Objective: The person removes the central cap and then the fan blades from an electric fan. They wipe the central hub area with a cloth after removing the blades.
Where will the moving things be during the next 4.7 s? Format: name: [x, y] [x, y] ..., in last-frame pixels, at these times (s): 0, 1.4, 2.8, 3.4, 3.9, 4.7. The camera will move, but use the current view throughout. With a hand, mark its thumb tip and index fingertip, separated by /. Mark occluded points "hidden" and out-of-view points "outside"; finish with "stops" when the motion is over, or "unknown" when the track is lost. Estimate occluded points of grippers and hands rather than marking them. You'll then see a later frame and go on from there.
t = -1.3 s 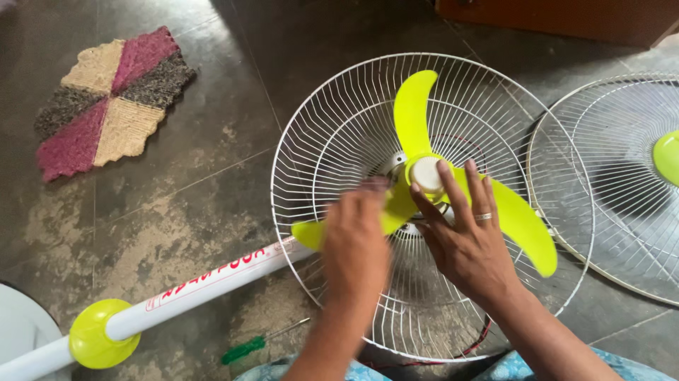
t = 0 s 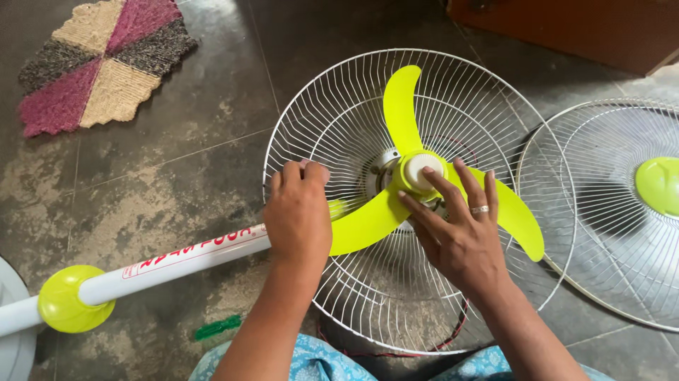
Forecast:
pinkish-brown cleaning cloth: [306, 165] [331, 160] [308, 146] [366, 199] [349, 188] [393, 217]
left hand: [319, 181]/[321, 176] [369, 187]/[323, 149] [308, 171]/[316, 142] [356, 153]/[350, 164] [366, 178]/[361, 180] [397, 162]/[396, 148]
right hand: [413, 223]/[401, 196] [427, 218]/[405, 181] [428, 218]/[409, 182] [442, 204]/[460, 155] [451, 201]/[449, 164] [459, 201]/[443, 162]

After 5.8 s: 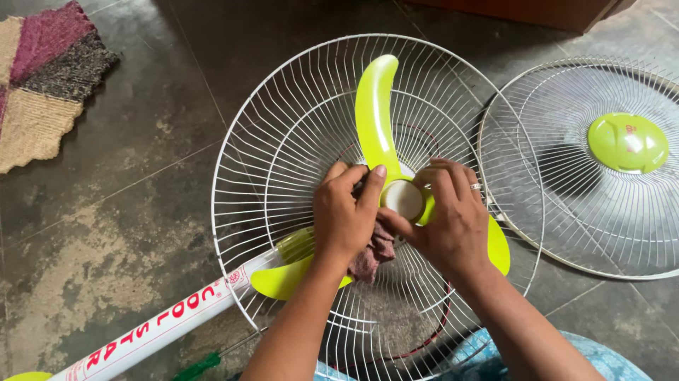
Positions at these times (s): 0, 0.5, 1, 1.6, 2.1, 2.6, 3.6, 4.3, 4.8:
pinkish-brown cleaning cloth: [372, 252] [370, 246] [364, 266] [371, 271] [375, 269] [367, 256] [362, 251] stops
round white fan cap: [403, 200] [397, 194] [406, 216] [412, 231] [415, 227] [405, 215] stops
lime green three-blade fan rotor: [400, 201] [393, 195] [402, 213] [407, 228] [409, 223] [399, 210] stops
left hand: [383, 168]/[374, 178] [373, 165]/[369, 177] [392, 183]/[383, 192] [406, 190]/[401, 196] [406, 187]/[395, 199] [385, 178]/[382, 194] [379, 175]/[376, 192] [377, 173]/[376, 193] [377, 175]/[372, 204]
right hand: [378, 212]/[423, 178] [379, 205]/[413, 175] [380, 211]/[425, 198] [401, 257]/[420, 205] [401, 244]/[439, 216] [381, 211]/[428, 217] [388, 228]/[411, 188] [394, 242]/[393, 188] [378, 224]/[430, 176]

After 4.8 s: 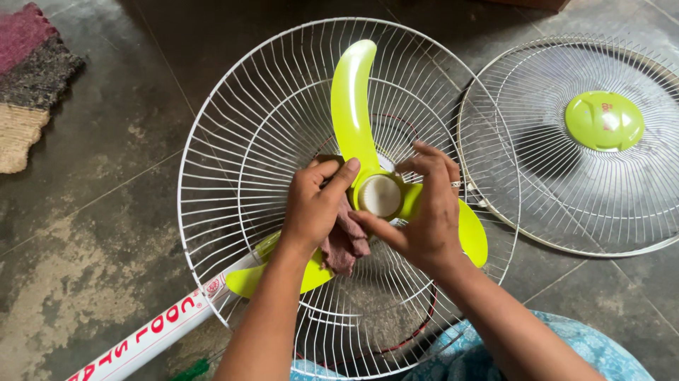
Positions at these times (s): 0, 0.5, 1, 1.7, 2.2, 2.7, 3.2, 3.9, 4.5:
pinkish-brown cleaning cloth: [345, 239] [347, 240] [343, 240] [342, 236] [338, 234] [340, 239] [337, 238] [337, 244] [334, 200]
round white fan cap: [380, 196] [378, 195] [379, 195] [378, 191] [376, 191] [378, 197] [376, 195] [437, 155] [383, 185]
lime green three-blade fan rotor: [375, 196] [373, 195] [373, 194] [374, 192] [372, 191] [374, 196] [373, 196] [376, 196] [405, 245]
left hand: [354, 162]/[352, 193] [354, 162]/[355, 176] [353, 162]/[357, 178] [350, 159]/[348, 188] [349, 161]/[349, 189] [349, 164]/[349, 185] [348, 162]/[346, 190] [347, 169]/[342, 168] [274, 142]/[289, 138]
right hand: [356, 211]/[405, 160] [379, 225]/[379, 165] [370, 224]/[385, 156] [423, 177]/[436, 131] [441, 184]/[420, 130] [478, 161]/[433, 133] [408, 191]/[399, 152] [463, 156]/[424, 135] [415, 176]/[369, 160]

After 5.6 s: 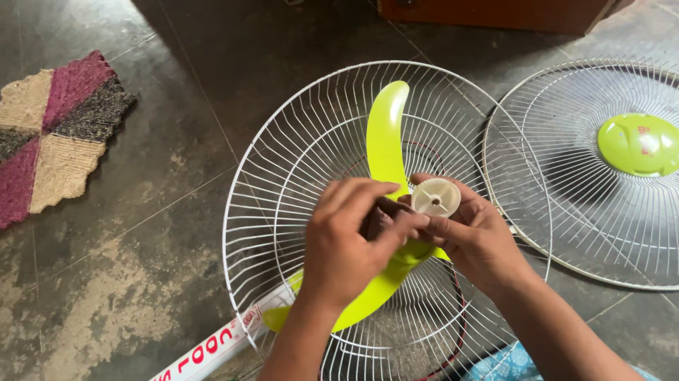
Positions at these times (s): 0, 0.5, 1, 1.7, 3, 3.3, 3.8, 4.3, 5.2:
pinkish-brown cleaning cloth: [382, 219] [386, 253] [344, 202] [365, 226] [365, 208] [390, 209] [380, 212] [341, 208] [345, 204]
round white fan cap: [436, 199] [434, 200] [446, 199] [420, 202] [488, 196] [481, 196] [448, 211] [433, 209] [435, 214]
left hand: [412, 218]/[390, 193] [405, 219]/[408, 209] [323, 169]/[323, 158] [351, 181]/[351, 164] [333, 175]/[309, 190] [323, 168]/[311, 156] [403, 200]/[405, 188] [429, 233]/[423, 209] [432, 217]/[431, 198]
right hand: [429, 217]/[419, 179] [427, 213]/[418, 188] [438, 207]/[425, 188] [422, 210]/[404, 183] [461, 191]/[467, 178] [454, 203]/[449, 182] [478, 178]/[415, 189] [466, 184]/[414, 187] [465, 181]/[413, 195]

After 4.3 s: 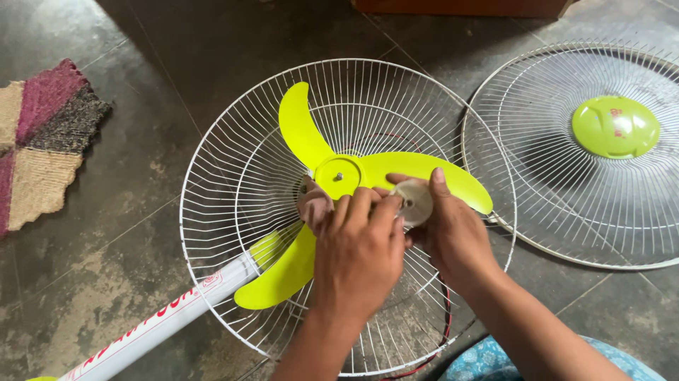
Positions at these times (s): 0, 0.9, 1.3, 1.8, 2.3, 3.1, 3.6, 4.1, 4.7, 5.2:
pinkish-brown cleaning cloth: [315, 205] [316, 200] [375, 243] [313, 208] [362, 215] [334, 222] [370, 227] [386, 194] [369, 222] [390, 190]
round white fan cap: [411, 202] [413, 206] [408, 229] [401, 220] [395, 207] [405, 202] [413, 184] [397, 193] [399, 193] [384, 214]
left hand: [404, 225]/[397, 202] [403, 208]/[402, 190] [388, 224]/[385, 205] [390, 219]/[390, 195] [388, 202]/[379, 195] [421, 229]/[414, 201] [366, 194]/[364, 183] [384, 216]/[386, 200] [360, 187]/[356, 180] [375, 191]/[373, 181]
right hand: [441, 174]/[392, 181] [439, 172]/[390, 189] [420, 194]/[400, 236] [413, 186]/[389, 219] [420, 188]/[382, 184] [432, 182]/[394, 194] [444, 177]/[416, 158] [426, 190]/[403, 165] [425, 183]/[398, 177] [390, 228]/[372, 202]

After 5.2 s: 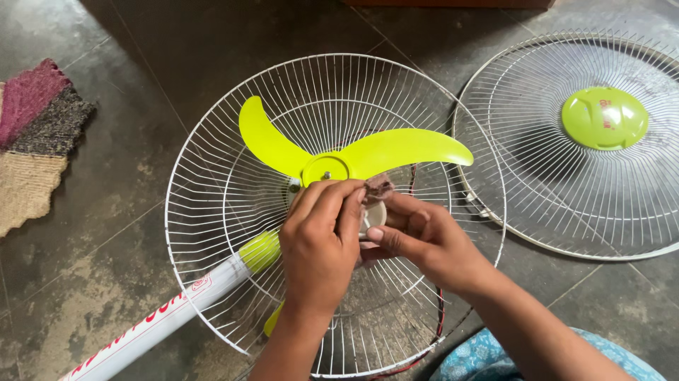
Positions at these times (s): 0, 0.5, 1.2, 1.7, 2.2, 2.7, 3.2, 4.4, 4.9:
pinkish-brown cleaning cloth: [376, 193] [366, 222] [395, 199] [387, 202] [366, 240] [390, 207] [348, 214] [352, 236] [370, 224]
round white fan cap: [371, 217] [392, 198] [396, 210] [392, 214] [387, 218] [386, 189] [384, 207] [381, 213] [381, 217]
left hand: [360, 195]/[358, 184] [361, 202]/[365, 190] [390, 216]/[385, 188] [388, 223]/[376, 194] [358, 209]/[371, 197] [380, 215]/[374, 196] [346, 193]/[337, 188] [359, 200]/[364, 190] [370, 214]/[360, 210]
right hand: [377, 231]/[359, 205] [406, 193]/[392, 175] [399, 199]/[386, 206] [393, 205]/[378, 204] [397, 203]/[396, 187] [406, 205]/[383, 173] [382, 219]/[375, 198] [387, 228]/[376, 202] [383, 237]/[367, 212]

